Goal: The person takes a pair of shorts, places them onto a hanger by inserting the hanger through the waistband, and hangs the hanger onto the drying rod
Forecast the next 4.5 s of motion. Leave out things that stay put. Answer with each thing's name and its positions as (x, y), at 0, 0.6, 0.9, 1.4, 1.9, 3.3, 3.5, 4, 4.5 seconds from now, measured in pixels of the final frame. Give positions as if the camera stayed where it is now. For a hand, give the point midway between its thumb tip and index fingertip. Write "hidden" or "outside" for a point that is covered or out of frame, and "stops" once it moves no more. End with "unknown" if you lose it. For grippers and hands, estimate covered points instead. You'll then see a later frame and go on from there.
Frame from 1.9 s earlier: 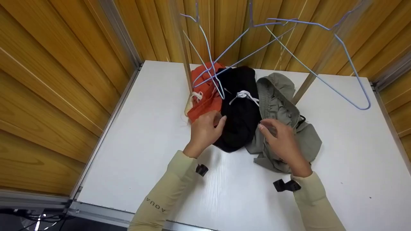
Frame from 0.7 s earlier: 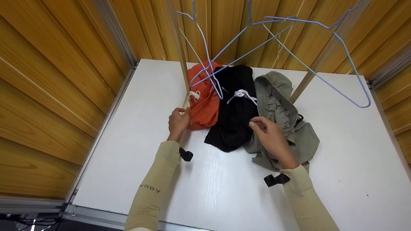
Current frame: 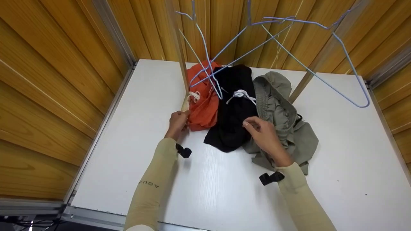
orange shorts: (204, 96) (204, 96) (204, 96) (204, 96) (204, 96) (205, 96) (206, 97) (210, 102) (211, 107)
left hand: (192, 116) (197, 116) (199, 114) (204, 114) (206, 109) (216, 111) (220, 113) (229, 122) (235, 128)
right hand: (248, 125) (247, 127) (247, 127) (246, 128) (245, 128) (239, 124) (239, 122) (239, 115) (236, 120)

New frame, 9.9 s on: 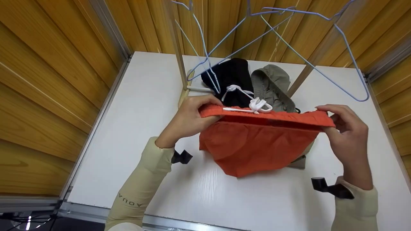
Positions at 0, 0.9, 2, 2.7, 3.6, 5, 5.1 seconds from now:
orange shorts: (258, 138) (250, 143) (246, 145) stops
left hand: (226, 113) (223, 121) (229, 124) (226, 124) (227, 124) (220, 84) (220, 84)
right hand: (323, 115) (298, 126) (285, 121) (285, 123) (283, 126) stops

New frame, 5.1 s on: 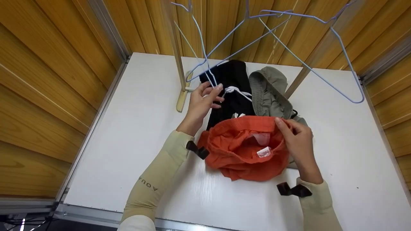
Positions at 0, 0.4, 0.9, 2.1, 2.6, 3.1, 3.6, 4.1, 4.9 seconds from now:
blue wire hanger: (196, 45) (195, 44) (191, 44) (189, 37) (188, 37) (187, 38) (179, 35) (175, 35) (175, 35)
left hand: (218, 85) (216, 86) (209, 87) (190, 75) (188, 72) (184, 70) (182, 69) (178, 72) (174, 75)

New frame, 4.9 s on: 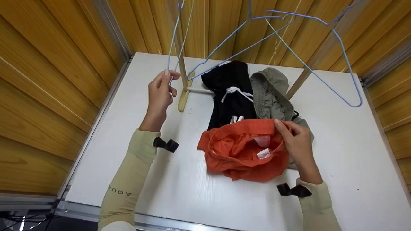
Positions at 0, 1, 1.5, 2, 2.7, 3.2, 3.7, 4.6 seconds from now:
blue wire hanger: (179, 36) (177, 37) (180, 38) (185, 40) (187, 42) (190, 43) (204, 56) (226, 104)
left hand: (177, 75) (164, 85) (163, 88) (162, 90) (161, 94) (161, 96) (168, 102) (176, 119)
right hand: (280, 128) (280, 125) (280, 126) (280, 125) (281, 126) (283, 124) (287, 121) (293, 120)

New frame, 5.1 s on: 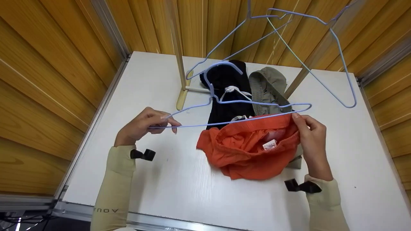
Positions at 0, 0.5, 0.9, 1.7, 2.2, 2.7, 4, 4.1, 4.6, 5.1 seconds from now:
blue wire hanger: (224, 114) (222, 124) (223, 126) (224, 126) (228, 127) (227, 123) (234, 129) (235, 130) (239, 133) (241, 132)
left hand: (175, 125) (174, 129) (174, 131) (176, 132) (181, 133) (182, 131) (190, 133) (190, 134) (197, 135) (197, 133)
right hand: (297, 118) (300, 118) (296, 117) (294, 117) (291, 117) (284, 120) (276, 131) (276, 132) (271, 134) (276, 132)

